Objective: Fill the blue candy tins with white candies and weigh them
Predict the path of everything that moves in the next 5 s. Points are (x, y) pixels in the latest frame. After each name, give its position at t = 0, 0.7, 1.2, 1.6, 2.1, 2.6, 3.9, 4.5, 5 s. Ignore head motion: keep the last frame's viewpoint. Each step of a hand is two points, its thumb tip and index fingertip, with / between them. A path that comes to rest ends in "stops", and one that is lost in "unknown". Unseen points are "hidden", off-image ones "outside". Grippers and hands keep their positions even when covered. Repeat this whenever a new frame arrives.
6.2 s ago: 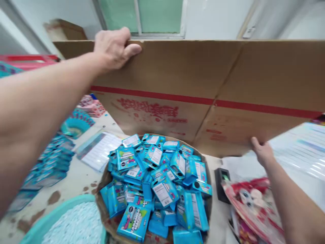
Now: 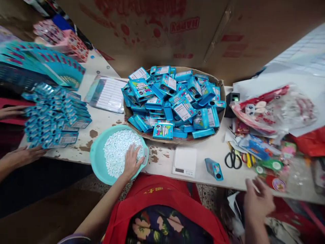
blue candy tin: (214, 169) (214, 169) (214, 169) (214, 169) (214, 169) (214, 169) (139, 175) (138, 170) (139, 170)
teal basin of white candies: (119, 155) (114, 158) (112, 161) (118, 164) stops
left hand: (142, 158)/(140, 148) (141, 153)/(141, 151) (140, 143)/(140, 138) (148, 151)/(145, 144) (139, 151)/(139, 152) (128, 147)/(131, 147) (117, 157)/(122, 161) (124, 154)/(126, 158) (125, 155)/(127, 158)

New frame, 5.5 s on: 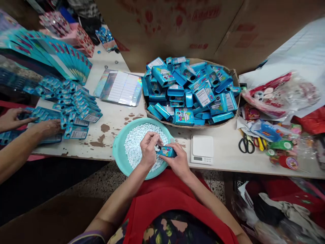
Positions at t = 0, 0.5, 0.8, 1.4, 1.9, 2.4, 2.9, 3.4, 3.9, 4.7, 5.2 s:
blue candy tin: (166, 152) (165, 150) (174, 148) (173, 147) (171, 146) (159, 149) (163, 151) (164, 150) (167, 152) (208, 145) (208, 145)
left hand: (158, 136)/(159, 138) (147, 132)/(149, 131) (158, 140)/(158, 137) unknown
right hand: (160, 156)/(165, 148) (162, 156)/(168, 145) (170, 154)/(176, 143) (169, 156)/(175, 143) (164, 153)/(170, 144) (155, 153)/(159, 145) (157, 154)/(161, 146) (160, 154)/(163, 145) (165, 158)/(170, 148) (215, 144)/(223, 138) (216, 117)/(214, 118)

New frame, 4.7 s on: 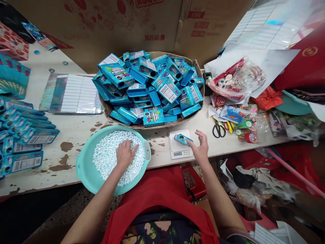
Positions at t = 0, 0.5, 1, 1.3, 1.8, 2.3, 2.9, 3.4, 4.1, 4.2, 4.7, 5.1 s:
blue candy tin: (183, 140) (184, 140) (184, 140) (184, 140) (184, 140) (157, 155) (135, 159) (146, 156) (186, 139) stops
blue candy tin: (191, 110) (189, 110) (201, 113) (211, 134) (207, 136) stops
blue candy tin: (153, 117) (153, 117) (153, 117) (153, 117) (153, 117) (153, 117) (153, 117) (153, 117) (156, 116) (157, 116) (148, 170) (161, 173)
left hand: (136, 145)/(133, 143) (127, 145)/(128, 149) (109, 138)/(112, 146) (117, 136)/(120, 142) (117, 136)/(121, 143) (116, 144)/(125, 156) (97, 150)/(110, 160) (109, 147)/(117, 154) (159, 125)/(154, 111) (159, 126)/(153, 110) (132, 157)/(134, 149) (132, 158)/(131, 156)
right hand: (188, 139)/(195, 131) (186, 112)/(184, 113) (205, 120)/(211, 112) (214, 141)/(222, 139) (201, 144)/(216, 139) (156, 160)/(159, 151) (131, 165)/(135, 155) (145, 162)/(149, 153) (190, 145)/(202, 138) (190, 149)/(201, 142) (154, 172)/(151, 163) (163, 177)/(164, 169)

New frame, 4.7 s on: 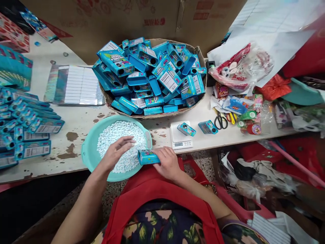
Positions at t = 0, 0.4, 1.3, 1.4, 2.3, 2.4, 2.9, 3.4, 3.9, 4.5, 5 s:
blue candy tin: (186, 129) (186, 129) (186, 129) (186, 129) (186, 129) (186, 129) (186, 129) (186, 129) (186, 129) (90, 127) (71, 132)
blue candy tin: (149, 157) (162, 161) (177, 155) (181, 155) (191, 159) (191, 161) (184, 161) (189, 160) (192, 159) (190, 156) (183, 151)
left hand: (133, 144)/(135, 138) (134, 147)/(133, 146) (160, 135)/(161, 135) (173, 131)/(175, 132) (155, 126)/(156, 126) (138, 134)/(137, 133) (128, 146)/(129, 145) (181, 129)/(184, 130) (180, 127)/(183, 123) (93, 130)/(78, 124) (75, 132)/(61, 132)
right hand: (155, 160)/(152, 151) (164, 165)/(165, 158) (177, 159)/(180, 153) (181, 160)/(184, 153) (190, 162)/(194, 157) (189, 164)/(193, 159) (183, 165)/(187, 159) (188, 164)/(193, 159) (191, 162)/(194, 157) (188, 158)/(191, 152) (181, 156)/(186, 149)

